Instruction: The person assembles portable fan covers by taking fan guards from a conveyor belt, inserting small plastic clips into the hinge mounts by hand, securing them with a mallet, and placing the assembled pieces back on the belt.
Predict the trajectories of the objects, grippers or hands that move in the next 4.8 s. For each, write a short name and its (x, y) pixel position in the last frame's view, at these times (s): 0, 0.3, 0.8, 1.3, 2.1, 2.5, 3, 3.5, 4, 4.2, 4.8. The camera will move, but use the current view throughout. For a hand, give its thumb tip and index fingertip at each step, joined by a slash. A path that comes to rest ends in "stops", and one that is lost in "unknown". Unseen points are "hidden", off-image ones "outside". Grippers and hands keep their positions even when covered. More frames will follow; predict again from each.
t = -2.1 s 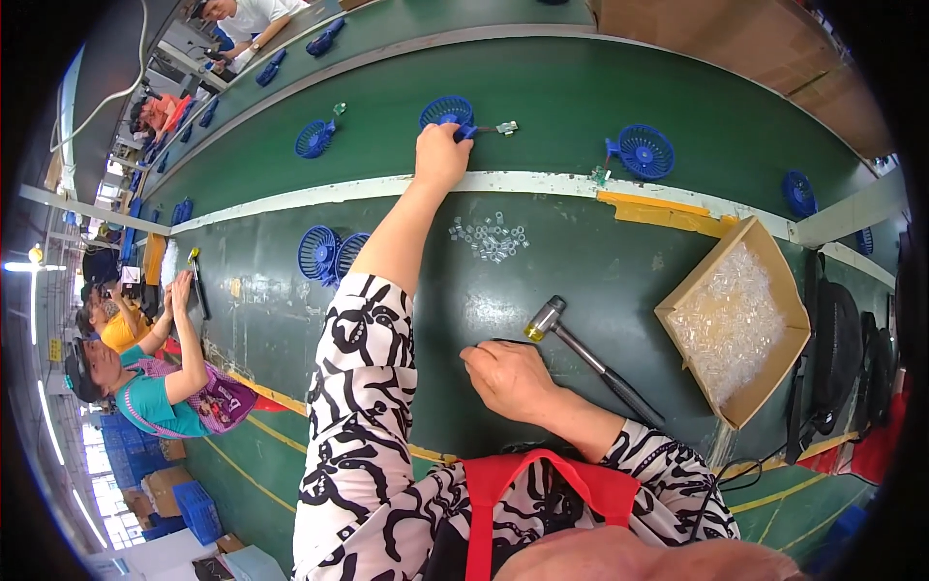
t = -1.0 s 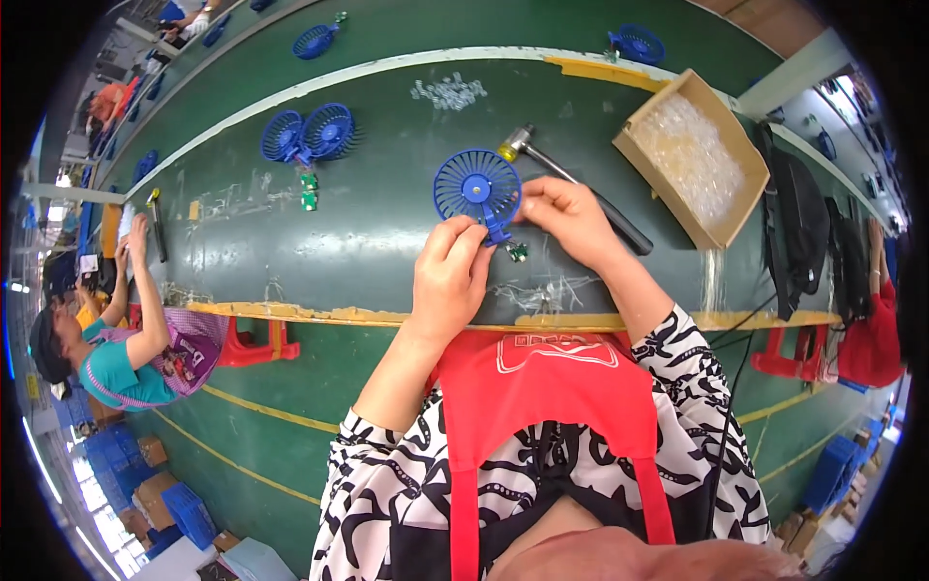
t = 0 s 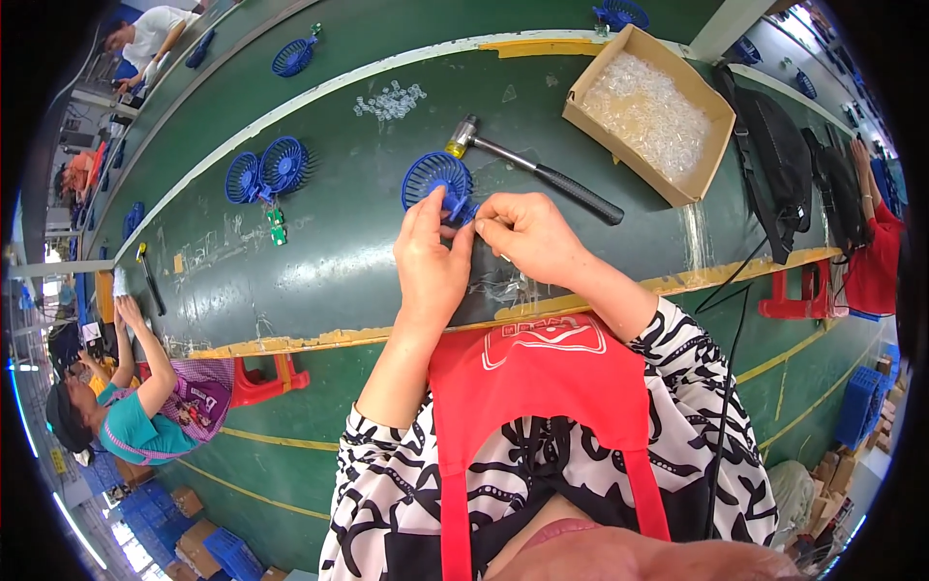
blue fan guard with wired circuit board: (437, 186) (439, 185) (472, 218) (480, 265) (453, 243) (453, 240) (459, 240) (461, 242) (486, 248) stops
mallet with yellow tip and black handle: (534, 168) (534, 168) (534, 168) (534, 168) (537, 175) (522, 216) (520, 223) (548, 180) stops
left hand: (465, 222)/(442, 187) (469, 223)/(452, 189) (466, 220)/(462, 202) (457, 215)/(471, 221) (460, 208)/(419, 183) (479, 246)/(401, 200) (480, 246)/(407, 201) (480, 256)/(412, 207) (466, 228)/(440, 197) (388, 150)/(383, 146) (388, 135)/(383, 133)
right hand: (480, 226)/(481, 231) (484, 226)/(482, 230) (489, 224)/(490, 217) (501, 220)/(500, 214) (539, 181)/(544, 170) (523, 227)/(508, 193) (523, 231)/(506, 203) (481, 205)/(478, 191) (485, 208)/(485, 211) (490, 202)/(490, 203) (491, 204)/(490, 204)

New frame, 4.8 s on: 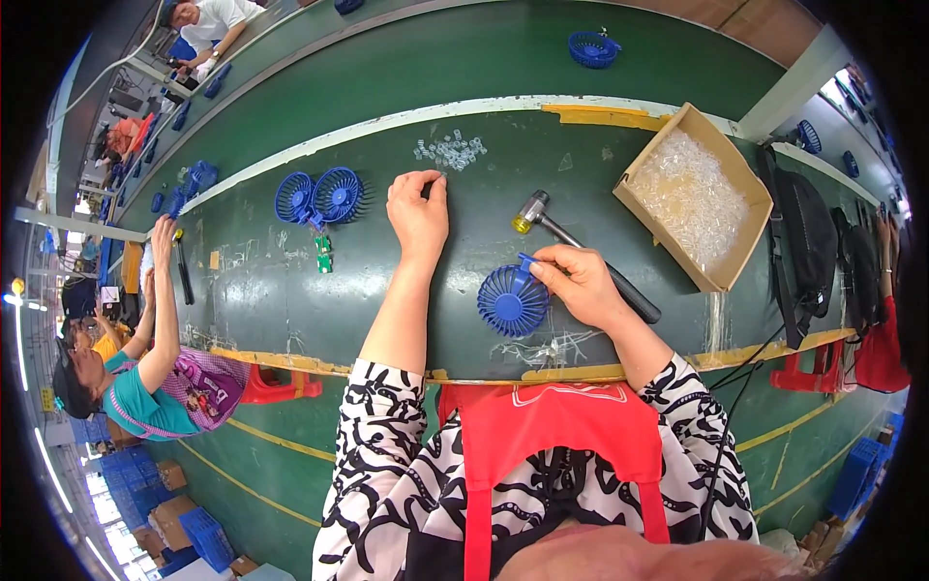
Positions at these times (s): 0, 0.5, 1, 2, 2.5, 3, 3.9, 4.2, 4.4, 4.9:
blue fan guard with wired circuit board: (514, 299) (514, 302) (520, 349) (424, 292) (378, 84) (471, 77) stops
blue fan guard with wired circuit board: (203, 174) (203, 174) (203, 174) (203, 174) (203, 174) (301, 89) (459, 220) (469, 268) (464, 287) (462, 282)
left hand: (442, 182)/(437, 179) (461, 264)/(460, 250) (489, 299)/(490, 285) (403, 247)/(413, 254) (387, 112)/(365, 94) (320, 125)/(300, 115) (447, 269)/(429, 253) (469, 309)/(469, 280) (482, 314)/(478, 287) (490, 302)/(481, 276)
right hand: (534, 270)/(532, 268) (533, 268)/(528, 268) (522, 296)/(512, 301) (475, 267)/(479, 263) (488, 282)/(486, 275) (487, 291)/(483, 281) (502, 221)/(494, 220) (509, 225)/(499, 223) (513, 268)/(509, 264) (506, 302)/(510, 298)

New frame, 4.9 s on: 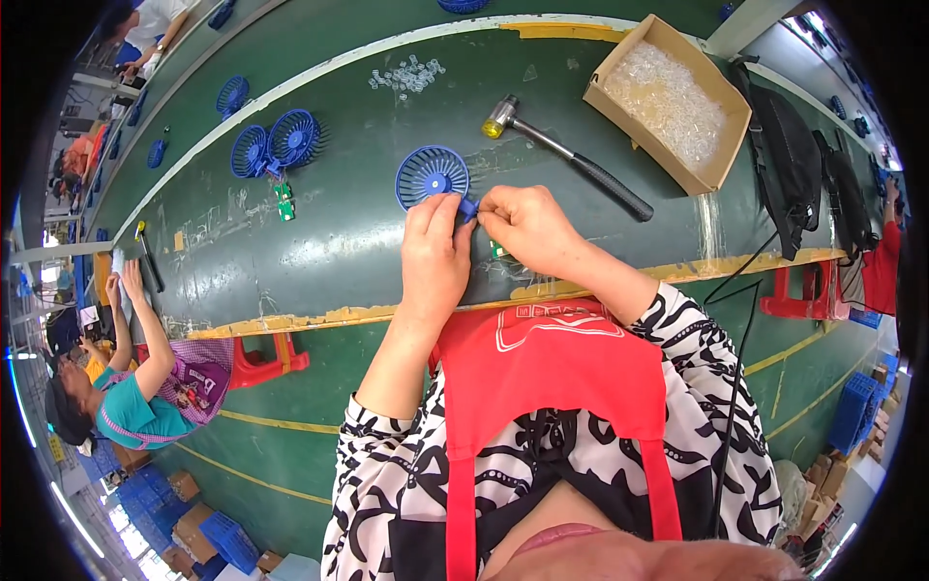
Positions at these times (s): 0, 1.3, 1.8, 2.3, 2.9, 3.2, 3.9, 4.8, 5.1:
blue fan guard with wired circuit board: (433, 180) (445, 161) (437, 147) (416, 153) (436, 165) (465, 187) (468, 250) (449, 188) (447, 194)
mallet with yellow tip and black handle: (570, 157) (570, 157) (570, 157) (570, 157) (570, 157) (570, 157) (570, 157) (565, 170) (543, 197)
left hand: (467, 222)/(454, 194) (459, 213)/(446, 175) (460, 215)/(464, 188) (463, 217)/(446, 186) (473, 220)/(463, 189) (467, 213)/(466, 188) (476, 206)/(486, 212) (483, 207)/(422, 160) (491, 225)/(418, 172)
right hand: (484, 219)/(488, 216) (480, 216)/(477, 221) (491, 223)/(485, 219) (491, 224)/(487, 217) (492, 225)/(491, 227) (496, 218)/(494, 215) (516, 214)/(515, 208) (560, 175)/(568, 163) (537, 206)/(528, 177)

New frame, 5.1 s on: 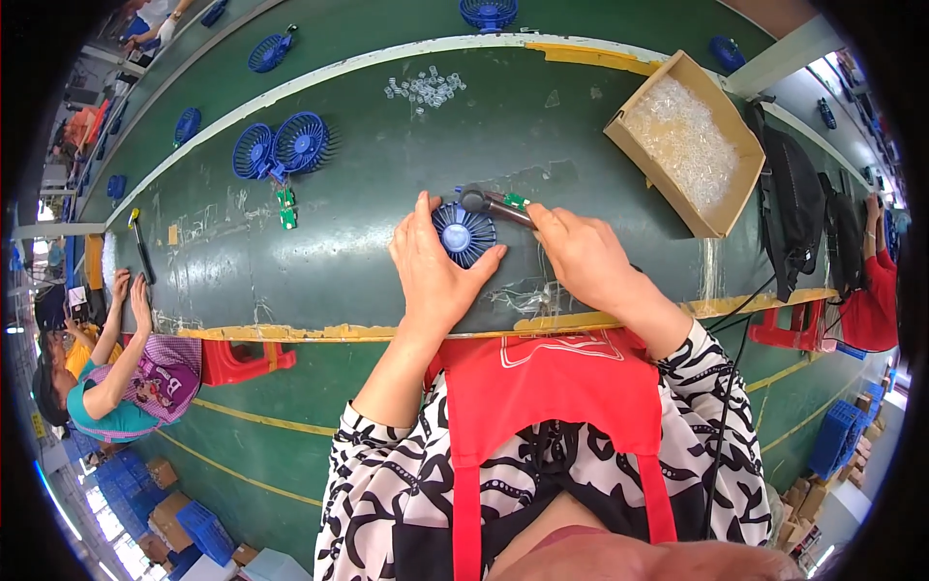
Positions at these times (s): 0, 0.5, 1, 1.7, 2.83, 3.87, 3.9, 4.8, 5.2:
blue fan guard with wired circuit board: (463, 234) (462, 237) (458, 243) (453, 268) (449, 283) (457, 290) (454, 293) (449, 281) (449, 275)
blue fan guard with wired circuit board: (488, 10) (488, 10) (488, 10) (488, 10) (672, 8) outside outside stops
blue fan guard with wired circuit board: (267, 54) (267, 54) (267, 54) (267, 54) (267, 54) (267, 54) (267, 54) (273, 116) (274, 121)
mallet with yellow tip and black handle: (552, 231) (548, 233) (578, 201) stops
left hand: (495, 252)/(425, 194) (492, 254)/(427, 198) (482, 264)/(422, 204) (525, 60)/(526, 49) (592, 32)/(596, 20) (577, 25)/outside (561, 18)/outside (309, 119)/(283, 116) (374, 109)/(363, 107)
right hand: (544, 238)/(538, 208) (541, 237)/(533, 206) (466, 205)/(466, 194) (458, 233)/(463, 230) (450, 249)/(445, 237) (460, 254)/(458, 245) (459, 255)/(456, 246) (467, 244)/(459, 229) (473, 238)/(466, 224)

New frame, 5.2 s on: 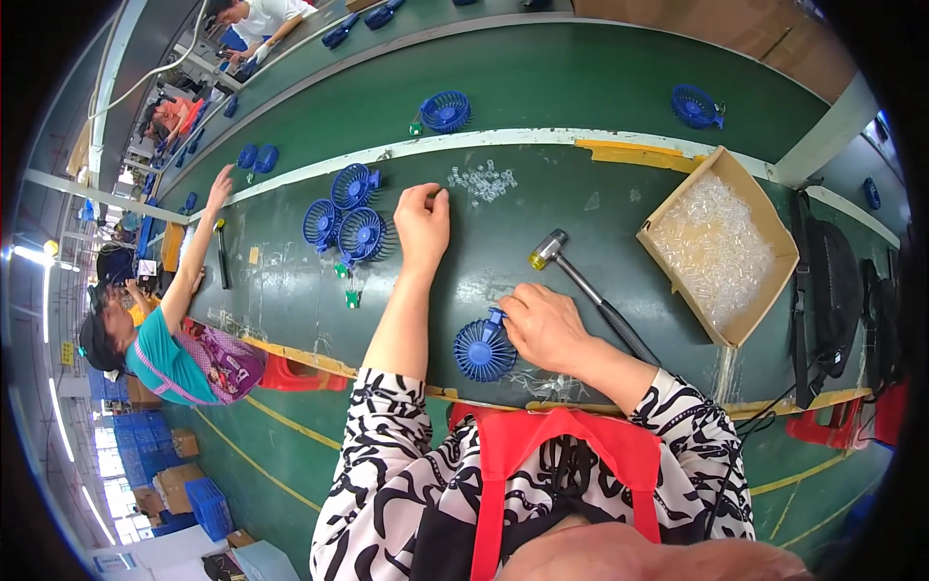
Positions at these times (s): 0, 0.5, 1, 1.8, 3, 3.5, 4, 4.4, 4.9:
blue fan guard with wired circuit board: (485, 350) (479, 348) (487, 329) (544, 360) (544, 360) (544, 363) (503, 353) (416, 199) (538, 102)
blue fan guard with wired circuit board: (266, 158) (266, 158) (266, 158) (266, 158) (266, 158) (266, 158) (266, 158) (266, 158) (396, 116)
left hand: (445, 190)/(436, 186) (449, 185)/(443, 186) (445, 247)/(445, 238) (509, 323)/(517, 310) (535, 328)/(545, 327) (545, 331)/(549, 332) (499, 316)/(499, 317) (427, 181)/(420, 179) (399, 132)/(396, 118)
right hand: (511, 321)/(508, 309) (504, 324)/(509, 322) (498, 304)/(498, 295) (552, 335)/(545, 329) (562, 341)/(559, 333) (558, 343)/(560, 336) (506, 327)/(512, 325) (499, 317)/(496, 304) (492, 329)/(487, 319)

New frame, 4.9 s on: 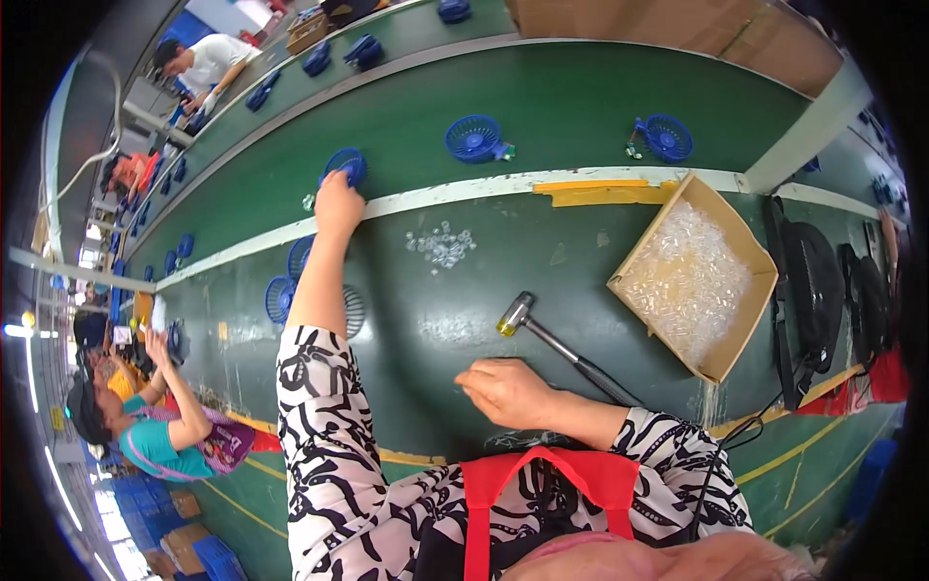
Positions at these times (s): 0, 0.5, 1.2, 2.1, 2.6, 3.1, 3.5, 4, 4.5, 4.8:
blue fan guard with wired circuit board: (345, 168) (343, 154) (463, 374) (456, 367) (451, 368) (466, 390) (488, 444) (497, 448) (498, 396) (480, 401)
mallet with yellow tip and black handle: (573, 359) (573, 359) (573, 359) (573, 359) (573, 359) (573, 359) (573, 359) (573, 359) (582, 339) (572, 372)
left hand: (350, 188)/(345, 172) (355, 174)/(350, 173) (437, 362)/(433, 348) (481, 374)/(471, 350) (477, 376)/(459, 345) (477, 383)/(472, 367) (479, 380)/(484, 374) (492, 373)/(505, 378) (510, 331)/(495, 328) (517, 393)/(462, 345)
right hand: (469, 393)/(462, 384) (458, 390)/(452, 384) (472, 340)/(466, 334) (494, 385)/(498, 377) (494, 385)/(492, 385) (498, 393)/(496, 386) (509, 393)/(507, 388) (523, 389)/(522, 385) (574, 342)/(583, 332) (558, 373)/(564, 357)

